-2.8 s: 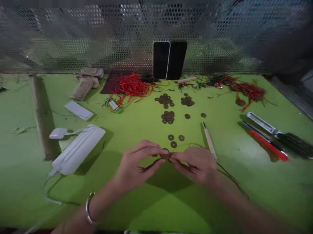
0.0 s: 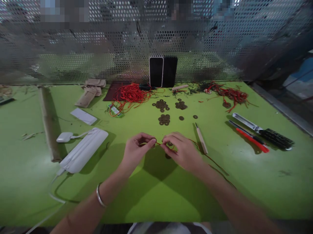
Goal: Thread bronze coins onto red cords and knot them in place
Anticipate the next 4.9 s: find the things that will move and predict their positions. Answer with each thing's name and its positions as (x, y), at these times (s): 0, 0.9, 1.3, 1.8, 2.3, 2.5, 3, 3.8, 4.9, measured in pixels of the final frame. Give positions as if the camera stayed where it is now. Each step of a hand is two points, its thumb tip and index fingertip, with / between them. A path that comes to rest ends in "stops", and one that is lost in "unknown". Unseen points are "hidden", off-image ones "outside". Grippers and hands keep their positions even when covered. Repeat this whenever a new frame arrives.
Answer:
red cord: (208, 158) (150, 143) (157, 154) (154, 156) (159, 155) (161, 152) (162, 149) (163, 154) (162, 155)
bronze coin: (165, 146) (170, 155) (172, 150) (168, 154) (169, 153) (170, 144) (167, 140) (164, 144) (162, 148)
left hand: (156, 142)/(154, 140) (134, 137)/(133, 136) (160, 159)/(160, 159) (151, 153)/(152, 151) (155, 158)/(157, 156) (155, 157)/(157, 155) (156, 153)/(156, 150) (162, 154)/(162, 152) (158, 149)/(158, 145)
right hand: (162, 146)/(161, 146) (185, 134)/(184, 138) (162, 153)/(162, 155) (172, 158)/(169, 154) (171, 160)/(170, 157) (171, 149)/(170, 150) (169, 145)/(168, 138) (167, 148)/(161, 143) (167, 151)/(162, 145)

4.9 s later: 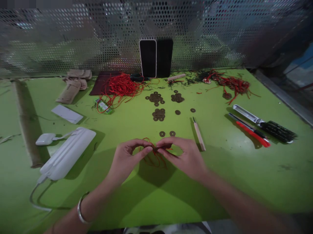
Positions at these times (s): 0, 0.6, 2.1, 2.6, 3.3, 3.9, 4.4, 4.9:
red cord: (155, 157) (155, 158) (152, 149) (151, 156) (160, 159) (167, 157) (173, 164) (167, 159)
bronze coin: (155, 149) (155, 149) (142, 139) (150, 145) (148, 152) (143, 141) (150, 142) (152, 145)
left hand: (151, 150)/(150, 145) (152, 150)/(152, 146) (138, 138)/(136, 134) (147, 145)/(146, 142) (143, 149)/(142, 146) (139, 140)/(138, 137) (146, 142)/(145, 138) (148, 145)/(148, 140)
right hand: (160, 153)/(154, 147) (159, 153)/(154, 149) (203, 117)/(204, 106) (153, 147)/(153, 149) (162, 137)/(151, 135) (221, 104)/(227, 99) (198, 114)/(196, 104) (163, 138)/(160, 135)

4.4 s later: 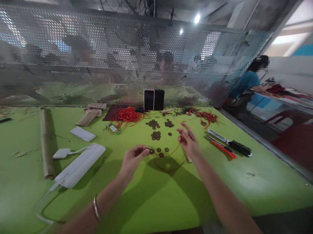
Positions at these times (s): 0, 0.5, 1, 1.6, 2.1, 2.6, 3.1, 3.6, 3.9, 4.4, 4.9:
red cord: (169, 168) (165, 166) (165, 165) (165, 165) (164, 164) (156, 162) (154, 161) (155, 164) (153, 163) (153, 160) (155, 160)
left hand: (149, 150)/(148, 149) (151, 152)/(150, 150) (149, 150)/(148, 149) (151, 151)/(149, 150) (151, 149)/(150, 147) (147, 147)/(145, 146) (141, 145)/(143, 147) (146, 149)/(146, 150) (145, 147)/(146, 147) stops
right hand: (182, 132)/(181, 126) (161, 150)/(159, 148) (164, 149)/(160, 147) (165, 148)/(160, 147) (160, 150)/(153, 145) (156, 155)/(152, 153) (153, 150)/(151, 148) (153, 157)/(151, 149) (152, 159)/(147, 154) (149, 155)/(148, 152) (158, 149)/(157, 148)

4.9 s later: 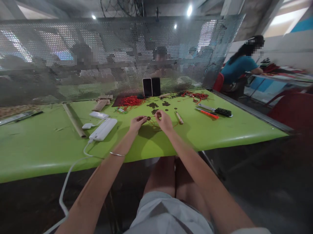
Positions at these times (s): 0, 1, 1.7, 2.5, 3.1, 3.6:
red cord: (154, 125) (165, 126) (159, 123) (166, 126) (161, 122) (161, 120)
bronze coin: (149, 118) (146, 116) (152, 115) (153, 116) stops
left hand: (145, 116)/(146, 117) (145, 116)/(143, 115) (153, 115)/(151, 115) (149, 116)/(150, 115) (153, 116)/(153, 115) (153, 116)/(153, 116)
right hand: (155, 115)/(154, 115) (213, 110)/(213, 110) (152, 116)/(151, 113) (152, 119)/(151, 116) (155, 118)/(155, 114) (155, 117)/(155, 114)

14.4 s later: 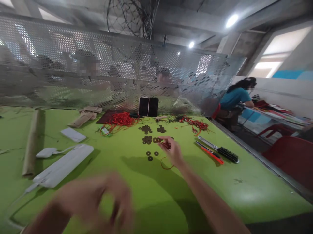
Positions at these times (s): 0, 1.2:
red cord: (165, 164) (158, 161)
bronze coin: (158, 140) (150, 153)
left hand: (139, 186)/(143, 174) (150, 154)/(150, 155)
right hand: (159, 144)/(158, 140) (149, 158)/(148, 151)

